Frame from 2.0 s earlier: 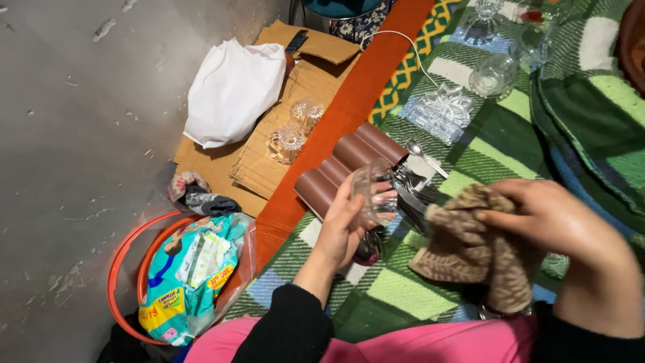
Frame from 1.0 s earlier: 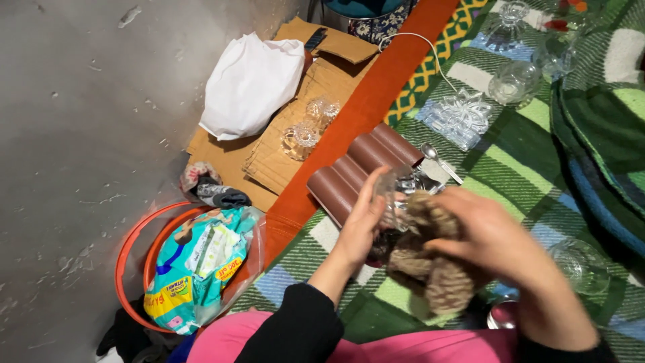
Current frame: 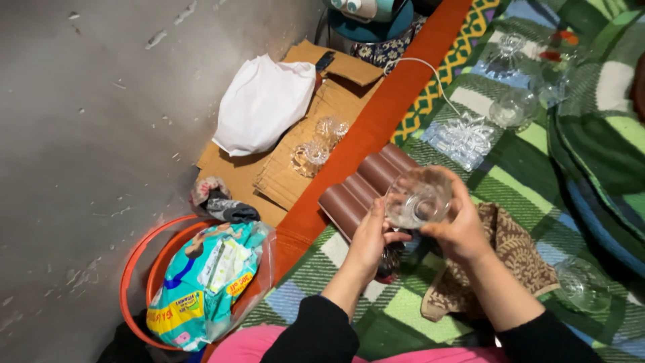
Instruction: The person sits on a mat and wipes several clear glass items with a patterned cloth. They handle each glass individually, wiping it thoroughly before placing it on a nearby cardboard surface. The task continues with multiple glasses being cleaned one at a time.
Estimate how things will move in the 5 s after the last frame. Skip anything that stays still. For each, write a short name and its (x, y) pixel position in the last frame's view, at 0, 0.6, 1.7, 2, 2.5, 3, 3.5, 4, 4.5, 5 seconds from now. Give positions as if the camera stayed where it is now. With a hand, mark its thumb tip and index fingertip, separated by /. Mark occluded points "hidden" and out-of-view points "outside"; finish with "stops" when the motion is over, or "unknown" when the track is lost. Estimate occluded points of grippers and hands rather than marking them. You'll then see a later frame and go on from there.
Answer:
brown patterned cloth: (494, 262) (494, 262) (494, 262) (494, 262) (494, 262) (478, 268) (435, 260) (422, 260) stops
clear glass dessert bowl: (417, 199) (388, 117) (391, 122) stops
small clear glass cup: (518, 105) (518, 105) (524, 96) (534, 85) (399, 202) (401, 209) (419, 216) (412, 215) (408, 221) (410, 211)
left hand: (378, 199)/(398, 194) (364, 190)/(367, 180) (372, 197)/(373, 185) (371, 198)/(374, 187) (418, 229)/(379, 176) (416, 233)/(387, 184) (426, 240)/(407, 189) (405, 230)/(399, 193) (389, 206)/(394, 188) (386, 201)/(391, 184)
right hand: (410, 231)/(430, 162) (379, 139)/(394, 102) (505, 107)/(539, 83) (513, 98)/(554, 75) (418, 197)/(411, 201) (484, 237)/(497, 228) (444, 215)/(441, 203) (414, 237)/(422, 202) (416, 233)/(419, 206) (416, 234)/(426, 201)

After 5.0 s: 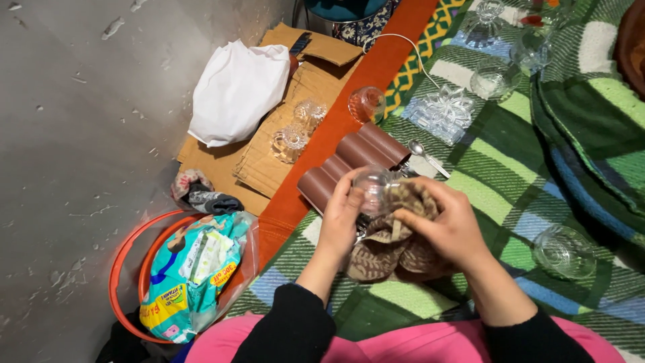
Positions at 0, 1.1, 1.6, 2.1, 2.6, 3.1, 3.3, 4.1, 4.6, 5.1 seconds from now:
brown patterned cloth: (398, 240) (408, 244) (412, 240) (411, 243) (418, 233) (414, 235) (410, 236) (403, 244) (387, 249) (395, 250)
small clear glass cup: (375, 193) (388, 188) (390, 188) (389, 187) (380, 187) (382, 188) (379, 190) (385, 197) (368, 189) (385, 196)
left hand: (360, 186)/(367, 167) (398, 213)/(374, 160) (401, 219)/(370, 158) (402, 219)/(371, 157) (379, 198)/(367, 161) (398, 215)/(373, 165) (397, 213)/(367, 160) (405, 227)/(377, 170) (382, 201)/(356, 164) (392, 208)/(373, 168)
right hand: (392, 216)/(401, 183) (409, 192)/(412, 174) (413, 196)/(416, 175) (412, 195)/(413, 174) (413, 214)/(424, 176) (401, 205)/(417, 164) (398, 201)/(411, 170) (411, 184)/(413, 168) (395, 196)/(402, 178) (418, 181)/(416, 169)

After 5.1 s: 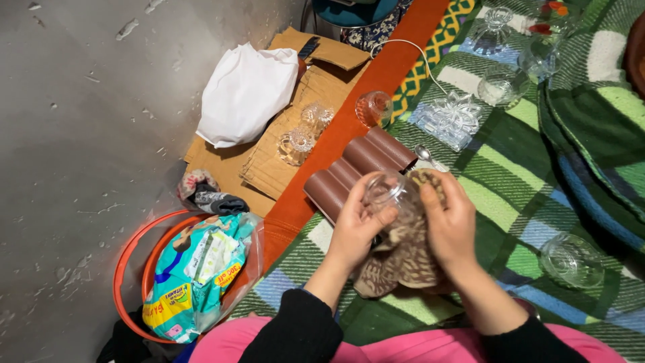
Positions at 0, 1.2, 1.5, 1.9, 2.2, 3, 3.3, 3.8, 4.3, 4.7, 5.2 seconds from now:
brown patterned cloth: (405, 250) (461, 257) (487, 247) stops
small clear glass cup: (391, 199) (378, 188) (394, 195) (495, 156) (536, 170) (414, 83) (402, 86) (407, 88) stops
clear glass teacup: (499, 89) (499, 89) (499, 89) (499, 89) (499, 89) (499, 89) (499, 89) (499, 89) (501, 91) (506, 111) (378, 197)
left hand: (398, 210)/(380, 171) (381, 194)/(368, 170) (387, 197)/(385, 182) (395, 202)/(385, 178) (397, 204)/(387, 182) (383, 195)/(361, 171) (383, 196)/(363, 172) (383, 202)/(367, 180) (381, 194)/(372, 177) (389, 202)/(386, 187) (347, 185)/(374, 176)
right hand: (424, 185)/(423, 172) (433, 215)/(455, 209) (391, 231)/(400, 168) (469, 175)/(510, 135) (510, 183)/(553, 151) (423, 107)/(423, 64) (413, 101)/(418, 69) (428, 88)/(435, 70) (512, 107)/(512, 97) (514, 154)/(514, 128) (409, 224)/(399, 200)

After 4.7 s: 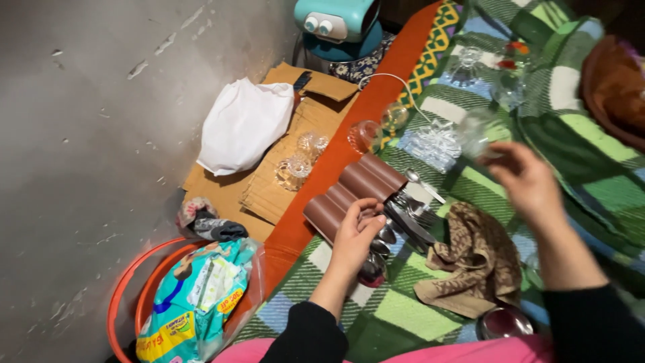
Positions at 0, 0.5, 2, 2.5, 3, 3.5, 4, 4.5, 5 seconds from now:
brown patterned cloth: (472, 262) (472, 262) (402, 264) (399, 262) (400, 275) (401, 271) (402, 271) (405, 270) (408, 273)
clear glass teacup: (479, 133) (373, 210) (395, 212) (399, 217) (391, 226) (395, 221) stops
left hand: (382, 218)/(378, 204) (342, 203)/(367, 195) (383, 216)/(392, 194) (385, 216)/(396, 198) (375, 209)/(393, 202) (383, 216)/(396, 199) (385, 219)/(397, 200) (386, 223)/(385, 194) (386, 227)/(388, 195)
right hand: (490, 171)/(489, 148) (401, 237)/(391, 215) (379, 243)/(394, 241) (383, 255)/(386, 226) (375, 267)/(386, 239) (380, 263)/(393, 233) (376, 255)/(394, 234) (380, 247)/(385, 220) (387, 261)/(388, 220)

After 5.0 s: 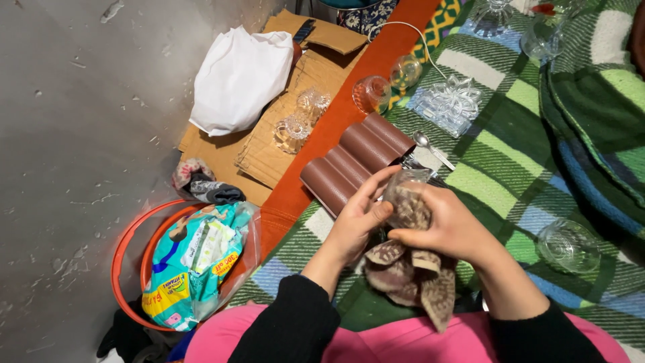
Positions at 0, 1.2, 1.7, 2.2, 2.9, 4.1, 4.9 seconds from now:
brown patterned cloth: (413, 257) (398, 235) (419, 240) (388, 248) (403, 236) (402, 232) (412, 232)
clear glass teacup: (405, 192) (376, 165) (395, 183) (381, 168) (385, 172) (385, 173) (395, 170)
left hand: (392, 202)/(397, 165) (378, 181)/(369, 168) (380, 189)/(383, 179) (375, 185)/(375, 170) (369, 181)/(372, 168) (363, 179)/(369, 166) (380, 189)/(384, 177)
right hand: (391, 237)/(394, 192) (399, 194)/(394, 167) (429, 170)/(417, 154) (382, 207)/(381, 193) (423, 173)/(429, 167) (423, 175)/(431, 173) (438, 166)/(441, 165)

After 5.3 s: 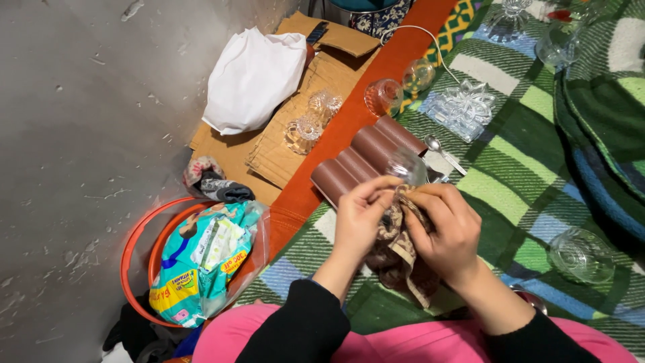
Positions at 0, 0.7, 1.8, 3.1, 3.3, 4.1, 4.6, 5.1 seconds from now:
brown patterned cloth: (403, 247) (429, 238) (423, 216) stops
clear glass teacup: (405, 171) (412, 179) (415, 183) (425, 62) (421, 67) (412, 75) stops
left hand: (393, 191)/(396, 176) (400, 198)/(403, 184) (392, 190)/(397, 178) (361, 172)/(366, 163) stops
right hand: (403, 200)/(406, 198) (447, 173)/(445, 166) (396, 217)/(414, 160) (413, 85)/(434, 41) (412, 88)/(430, 47) (403, 94)/(420, 53) (404, 97)/(418, 56) (409, 100)/(420, 56)

